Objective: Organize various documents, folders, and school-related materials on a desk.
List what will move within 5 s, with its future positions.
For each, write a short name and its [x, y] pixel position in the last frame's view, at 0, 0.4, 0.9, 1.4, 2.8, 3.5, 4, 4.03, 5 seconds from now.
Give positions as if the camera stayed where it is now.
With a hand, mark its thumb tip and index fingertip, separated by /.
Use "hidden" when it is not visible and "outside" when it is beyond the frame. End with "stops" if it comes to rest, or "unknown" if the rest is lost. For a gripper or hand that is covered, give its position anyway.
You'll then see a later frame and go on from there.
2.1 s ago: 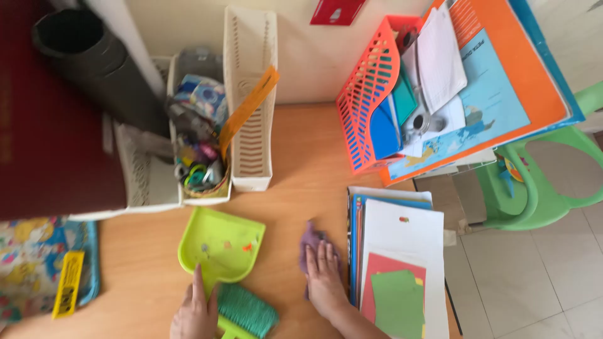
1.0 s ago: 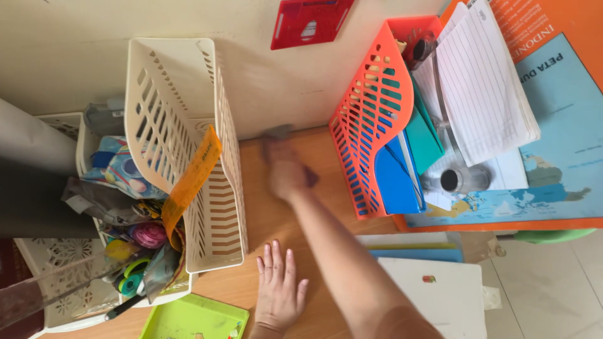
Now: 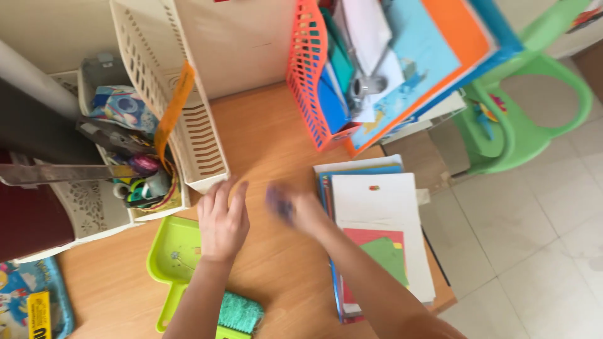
purple cloth: [279, 202] [275, 246] [273, 282] stops
white paper sleeve with red and green sheets: [379, 240] [379, 240] [371, 231] [397, 226] [328, 62] [201, 72] [124, 84] [129, 87] [176, 101]
Cinemags cover photo in plastic: hidden hidden hidden [380, 247] [380, 247] [380, 247] [380, 247] [380, 247] [390, 229]
orange ruler: [174, 108] [174, 108] [174, 108] [174, 108] [174, 108] [81, 103] [124, 94] [127, 95] [128, 121]
left hand: [239, 199]/[244, 182] [261, 258]/[272, 239] [339, 253]/[327, 226] [352, 243]/[330, 216] [226, 195]/[206, 168] [151, 156]/[77, 124] [179, 146]/[93, 112] [173, 146]/[98, 114] [320, 207]/[325, 174]
right hand: [279, 213]/[275, 201] [280, 257]/[271, 236] [392, 208]/[416, 198] [429, 208]/[429, 204] [349, 125]/[344, 109] [241, 117]/[242, 98] [148, 176]/[146, 113] [158, 173]/[154, 114] [406, 210]/[408, 199]

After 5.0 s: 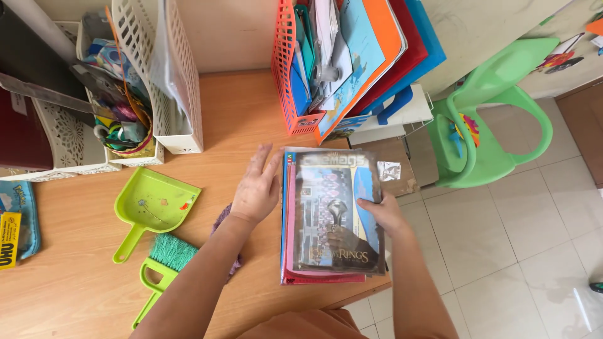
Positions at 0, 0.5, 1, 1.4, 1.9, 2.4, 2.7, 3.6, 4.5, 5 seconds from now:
Cinemags cover photo in plastic: [337, 213] [283, 150] [239, 142] [238, 139] [235, 156] [247, 151] [261, 161] [304, 287] stops
dark team photo with white back: hidden hidden hidden hidden hidden hidden hidden [351, 167] [298, 192] [297, 150]
clear plastic wrapper: hidden hidden hidden hidden hidden hidden hidden [351, 167] [298, 192] [311, 151]
left hand: [274, 177]/[282, 147] [249, 133]/[219, 108] [206, 113]/[213, 107] [208, 119]/[215, 115] [207, 116]/[216, 113] [214, 126]/[222, 123] [223, 134]/[232, 131] [325, 170]/[281, 118] [261, 159]/[263, 157] [322, 182]/[309, 170]
right hand: [359, 202]/[365, 195] [318, 149]/[313, 134] [329, 67]/[319, 65] [324, 79]/[318, 68] [315, 96]/[298, 95] [294, 98]/[307, 67] [331, 87]/[332, 77] [445, 110]/[430, 112] [399, 135]/[388, 106] [332, 150]/[325, 151]

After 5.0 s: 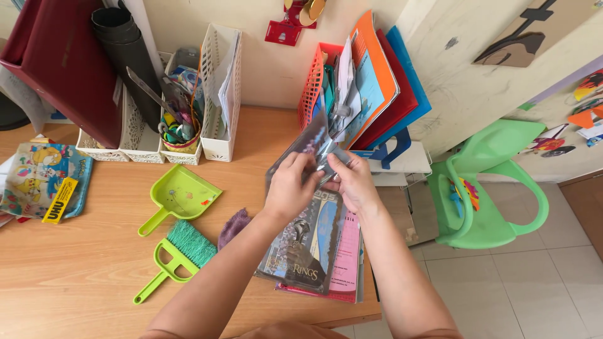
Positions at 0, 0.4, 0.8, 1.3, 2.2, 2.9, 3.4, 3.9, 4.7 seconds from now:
dark team photo with white back: [306, 151] [303, 153] [297, 202] [305, 198] [308, 166] [258, 158] [291, 183] [281, 186] [325, 119]
clear plastic wrapper: [316, 153] [314, 155] [302, 192] [305, 191] [311, 161] [279, 158] [275, 171] [269, 187] [236, 186]
left hand: [321, 173]/[313, 164] [320, 174]/[313, 170] [298, 153]/[302, 155] [296, 158]/[301, 154] [287, 181]/[295, 173] [182, 144]/[183, 145] [253, 150]/[261, 142] [207, 145]/[204, 136] [190, 190]/[187, 192]
right hand: [332, 156]/[327, 157] [331, 167]/[331, 152] [347, 164]/[341, 162] [367, 132]/[368, 125] [325, 134]/[321, 135] [377, 149]/[369, 147] [293, 171]/[292, 159] [327, 145]/[321, 152] [374, 133]/[367, 134]

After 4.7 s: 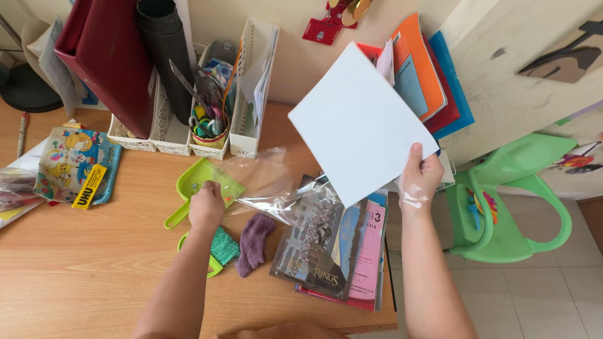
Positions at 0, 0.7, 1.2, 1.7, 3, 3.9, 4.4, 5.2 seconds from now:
dark team photo with white back: [361, 124] [324, 155] [303, 156] [295, 184] [295, 184] [295, 184] [295, 183] [360, 173]
clear plastic wrapper: [262, 184] [275, 177] [366, 218] [307, 185] [140, 171] [130, 166] [124, 164] [124, 164]
yellow UHU glue box: [89, 186] [89, 186] [89, 186] [89, 186] [96, 167] [91, 195] [88, 211] [88, 211]
blue cartoon-print pouch: [76, 166] [76, 166] [76, 166] [76, 166] [85, 154] [84, 159] [75, 167] [81, 173]
left hand: [217, 184]/[214, 186] [296, 175]/[270, 172] [286, 178]/[270, 158] [246, 186]/[253, 171] [109, 192]/[103, 165] [114, 180]/[104, 160] [129, 181]/[108, 163] [327, 205]/[317, 180]
right hand: [416, 144]/[407, 143] [346, 172]/[339, 167] [325, 238]/[323, 225] [319, 164]/[318, 170] [133, 169]/[147, 163] [176, 189]/[173, 185] [278, 197]/[281, 197] [400, 196]/[400, 189]

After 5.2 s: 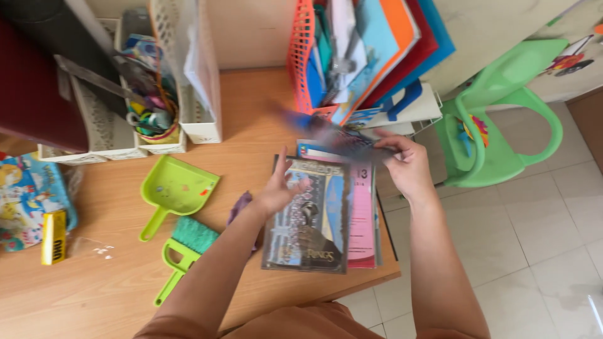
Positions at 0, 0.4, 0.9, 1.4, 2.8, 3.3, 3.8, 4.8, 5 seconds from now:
white paper sleeve with red and green sheets: [199, 61] [199, 61] [199, 61] [199, 61] [199, 61] [199, 61] [187, 50] [141, 33] [134, 33]
Cinemags cover photo in plastic: [308, 216] [308, 216] [308, 216] [313, 215] [342, 182] [283, 58] outside [167, 15] [137, 22]
dark team photo with white back: [332, 135] [347, 184] [414, 147] [395, 149] [342, 178] hidden hidden hidden hidden
left hand: [303, 180]/[287, 154] [318, 169]/[304, 143] [309, 183]/[311, 157] [305, 172]/[302, 168] [302, 189]/[303, 176] [211, 123]/[194, 115] [194, 93]/[191, 97] [153, 75]/[162, 83] [155, 77]/[156, 77]
right hand: [379, 154]/[377, 146] [417, 150]/[415, 137] [433, 163]/[432, 158] [415, 165]/[416, 162] [359, 190]/[361, 184] [313, 104]/[314, 110] [274, 66]/[277, 87] [188, 89]/[199, 104] [170, 108]/[175, 84]

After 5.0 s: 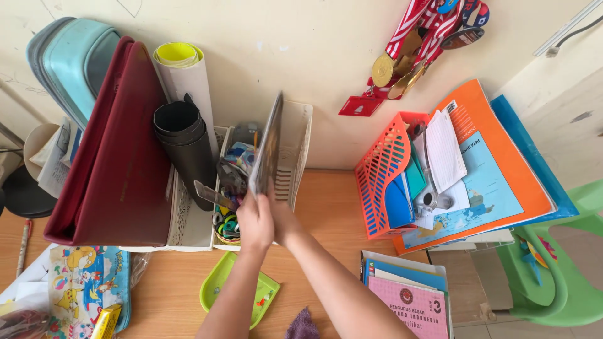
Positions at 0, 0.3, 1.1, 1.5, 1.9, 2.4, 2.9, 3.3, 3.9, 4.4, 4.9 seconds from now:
white paper sleeve with red and green sheets: [261, 155] [262, 163] [314, 194] [314, 194] [314, 194] [314, 194] [314, 194] [314, 194] [272, 159] [265, 147] [266, 148]
Cinemags cover photo in plastic: [269, 151] [276, 164] [316, 196] [316, 196] [316, 196] [316, 196] [316, 196] [316, 196] [283, 157] [273, 150] [271, 152]
document stack with pink certificate: [409, 309] [409, 309] outside outside [456, 308] [450, 302] [426, 289] [427, 301] [375, 183] [290, 149] [285, 160]
orange ruler: [263, 184] [263, 184] [263, 184] [263, 184] [263, 184] [263, 184] [263, 184] [262, 178] [262, 170] [262, 162] hidden
left hand: [266, 192]/[262, 187] [271, 197]/[244, 177] [364, 319]/[356, 298] [371, 331]/[357, 311] [412, 298]/[402, 277] [405, 303]/[405, 292] [392, 285]/[392, 272] [377, 255]/[373, 236] [265, 185]/[260, 172] [259, 186]/[238, 165] [281, 196]/[260, 171]
right hand: [260, 209]/[268, 186] [281, 228]/[284, 195] [416, 329]/[436, 312] [428, 330]/[436, 319] [492, 324]/[495, 294] [440, 316]/[446, 272] [461, 305]/[500, 255] [448, 327]/[438, 292] [370, 223]/[373, 206] [268, 194]/[271, 194] [294, 232]/[292, 202]

